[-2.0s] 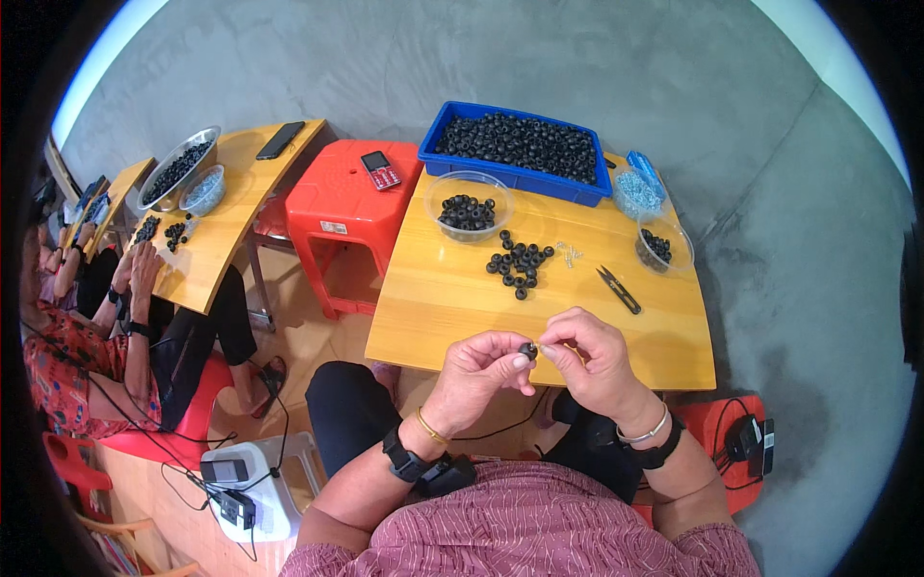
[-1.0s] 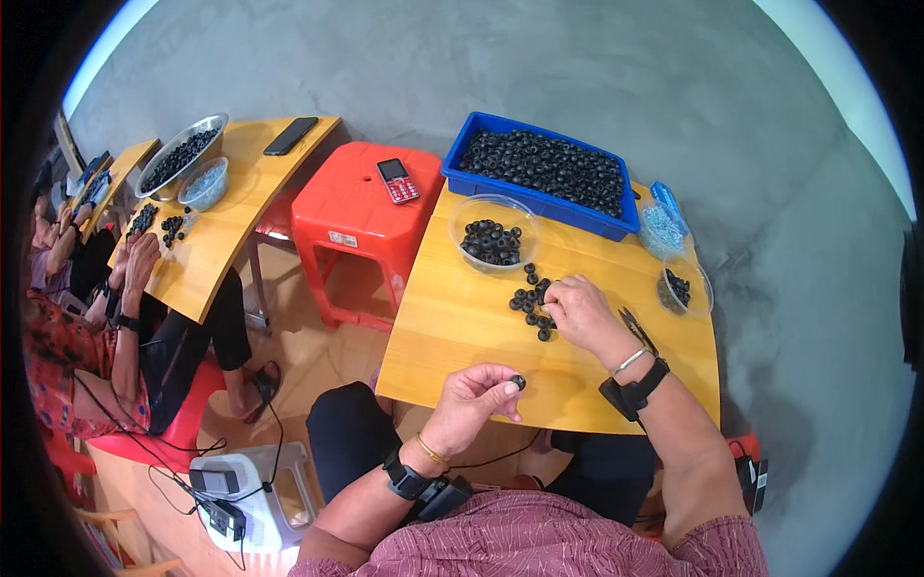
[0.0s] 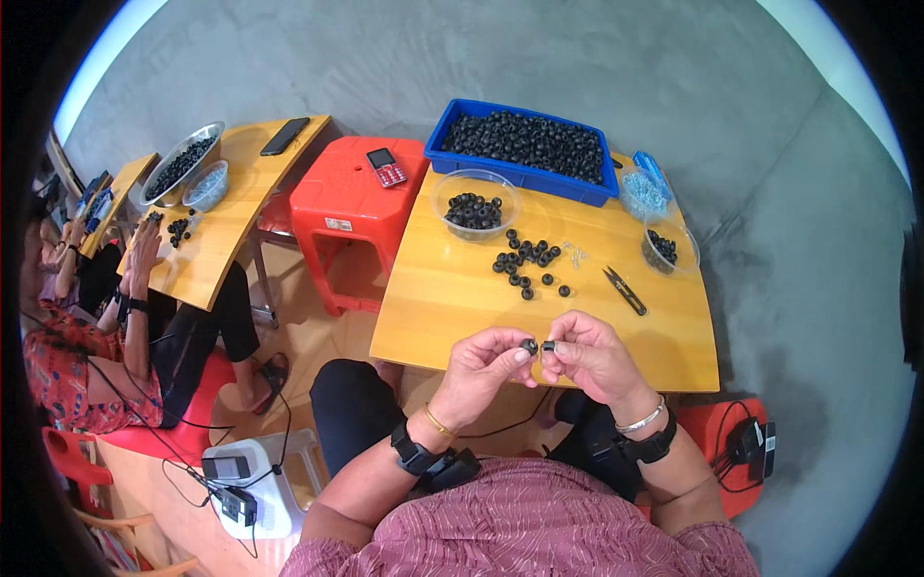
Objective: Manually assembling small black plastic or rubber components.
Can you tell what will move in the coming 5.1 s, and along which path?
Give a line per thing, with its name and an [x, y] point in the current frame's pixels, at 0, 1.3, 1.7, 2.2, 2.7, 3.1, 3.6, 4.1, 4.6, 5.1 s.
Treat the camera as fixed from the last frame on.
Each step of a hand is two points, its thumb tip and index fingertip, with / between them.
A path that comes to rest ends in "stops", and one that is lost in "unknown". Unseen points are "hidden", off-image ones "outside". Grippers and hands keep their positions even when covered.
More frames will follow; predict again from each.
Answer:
black round cap: [530, 346] [527, 358] [529, 357] [531, 358] [530, 355] [528, 356] [530, 363] [532, 365] [532, 362] [532, 376]
small black insert: [549, 345] [539, 358] [542, 358] [543, 358] [542, 355] [542, 355] [538, 365] [538, 367] [541, 364] hidden
left hand: [521, 353]/[531, 342] [524, 364]/[528, 354] [528, 366]/[534, 354] [526, 364]/[536, 354] [526, 364]/[533, 352] [527, 365]/[532, 348] [525, 369]/[531, 360] [528, 370]/[532, 361] [529, 369]/[537, 360] [527, 377]/[534, 372]
right hand: [562, 343]/[556, 338] [550, 355]/[551, 355] [554, 355]/[550, 350] [553, 355]/[546, 353] [551, 356]/[549, 351] [551, 356]/[551, 351] [545, 366]/[550, 365] [544, 365]/[549, 366] [552, 361]/[556, 366] [543, 379]/[549, 382]

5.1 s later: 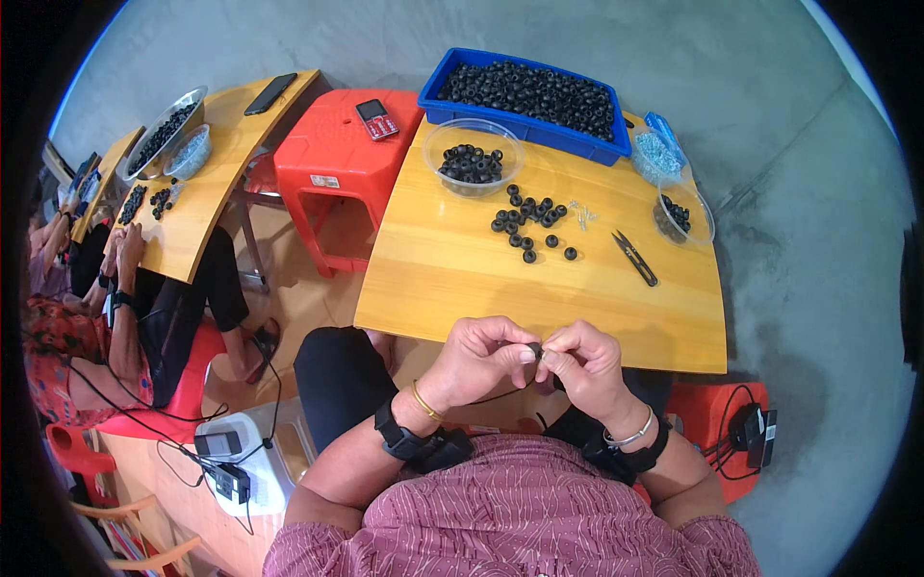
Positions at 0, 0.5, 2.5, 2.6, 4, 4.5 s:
left hand: [529, 351]/[537, 346] [525, 333]/[536, 332] [533, 344]/[541, 356] [534, 344]/[542, 356] [566, 394]/[567, 329] [568, 367]/[564, 311]
right hand: [546, 354]/[553, 358] [547, 342]/[555, 346] [524, 362]/[520, 331] [523, 362]/[520, 332] [526, 366]/[531, 334] [526, 359]/[533, 329]

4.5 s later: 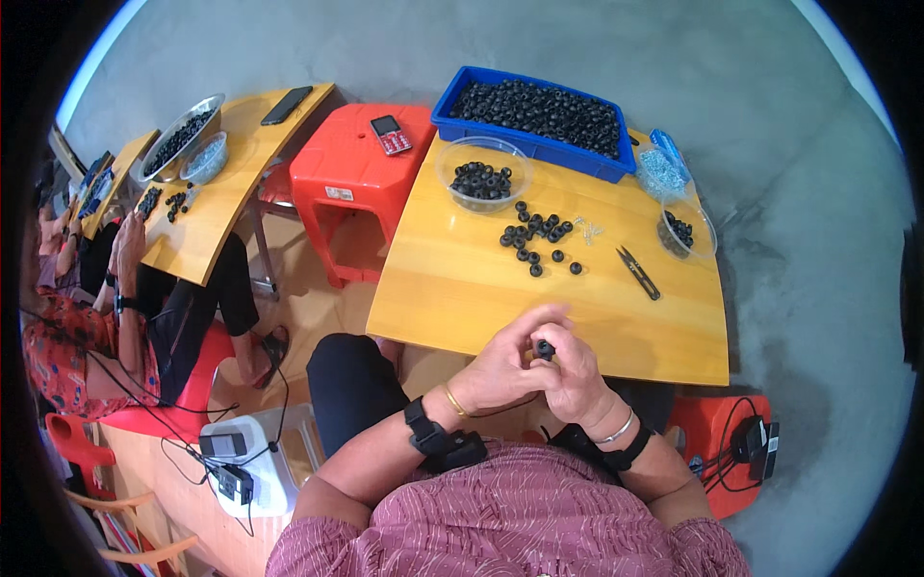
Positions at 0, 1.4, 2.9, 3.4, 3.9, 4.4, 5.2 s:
black round cap: [544, 349] [545, 339] [546, 348] [533, 341] [533, 337] [535, 338] [527, 325]
left hand: [570, 374]/[567, 322] [530, 345]/[543, 346] [521, 331]/[535, 334] [527, 344]/[533, 341] [530, 343]/[526, 337] [531, 346]/[532, 336] [526, 344]/[524, 341]
right hand: [531, 367]/[537, 338] [534, 352]/[537, 329] [534, 361]/[540, 332] [532, 355]/[546, 335] [539, 346]/[543, 340] [547, 349]/[545, 337] [538, 339]/[542, 338]

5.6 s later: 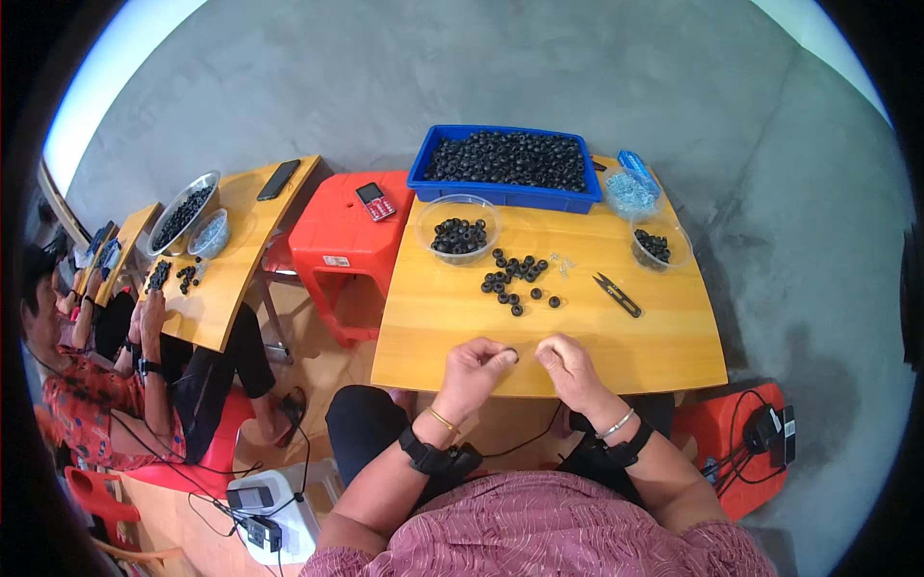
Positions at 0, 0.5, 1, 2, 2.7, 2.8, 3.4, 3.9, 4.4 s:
black round cap: [511, 355] [525, 353] [531, 354] hidden hidden hidden hidden hidden hidden
black round cap: hidden hidden hidden [542, 264] [539, 310] [535, 327] [502, 353] [493, 354] [501, 358]
left hand: [511, 353]/[512, 353] [515, 359]/[520, 358] [519, 358]/[524, 359] [499, 361]/[518, 358] [507, 354]/[524, 352] [511, 350]/[529, 348] [497, 358]/[509, 344] [489, 361]/[501, 345] [499, 364]/[505, 352]
right hand: [536, 360]/[539, 358] [538, 357]/[539, 349] [547, 357]/[543, 337] [553, 271]/[545, 262] [547, 320]/[539, 302] [544, 338]/[535, 320] [537, 282]/[539, 275] [573, 248]/[572, 244] [570, 280]/[575, 277]

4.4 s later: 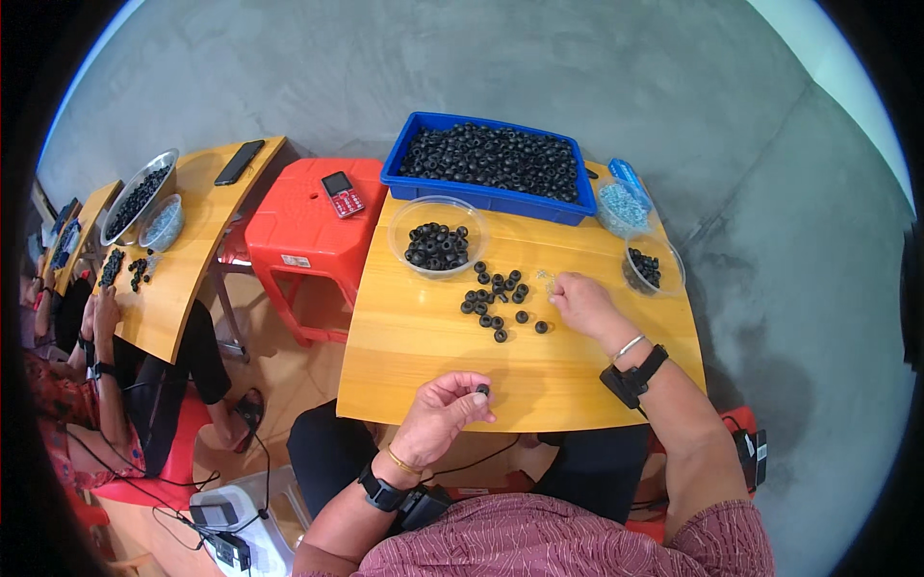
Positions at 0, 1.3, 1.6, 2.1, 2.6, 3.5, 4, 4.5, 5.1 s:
black round cap: [482, 391] [480, 383] [489, 391] [527, 444] [531, 436] [525, 432] [526, 433] [516, 421] [482, 395]
small clear plastic piece: hidden [554, 329] [566, 361] [581, 428] [569, 429] [551, 434] hidden hidden hidden
left hand: [480, 397]/[487, 384] [474, 388]/[487, 375] [481, 393]/[498, 376] [528, 454]/[533, 434] [529, 448]/[531, 431] [525, 447]/[531, 425] [525, 444]/[530, 428] [513, 433]/[518, 414] [483, 404]/[486, 392]
right hand: [555, 299]/[560, 295] [561, 335]/[563, 327] [570, 362]/[569, 357] [594, 426]/[591, 420] [584, 430]/[581, 421] [563, 430]/[566, 424] [551, 437]/[550, 435] [551, 436]/[540, 416] [543, 318]/[542, 315]

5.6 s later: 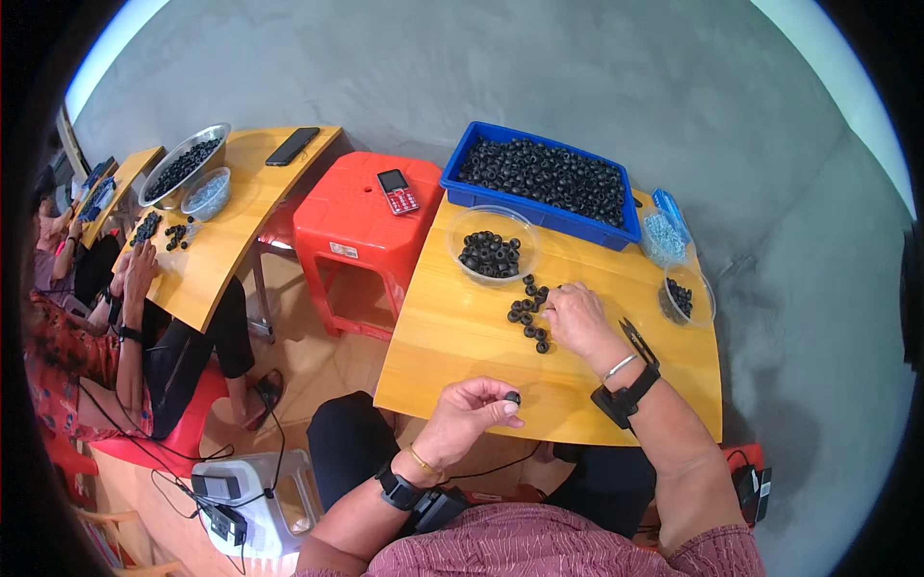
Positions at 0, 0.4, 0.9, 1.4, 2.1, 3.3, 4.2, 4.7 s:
black round cap: [513, 398] [526, 406] [546, 423] [542, 420] [542, 424] [542, 432] stops
small black insert: hidden [572, 386] [582, 420] [561, 423] [555, 428] [553, 433] hidden hidden
left hand: [511, 406]/[514, 396] [524, 415]/[531, 400] [541, 434]/[550, 416] [539, 430]/[545, 411] [539, 434]/[545, 419] [538, 439]/[549, 430] stops
right hand: [548, 314]/[553, 310] [580, 389]/[571, 381] [599, 417]/[590, 412] [577, 422]/[573, 416] [563, 431]/[563, 427] [554, 440]/[560, 433] [545, 452]/[536, 424] [548, 447]/[543, 425]

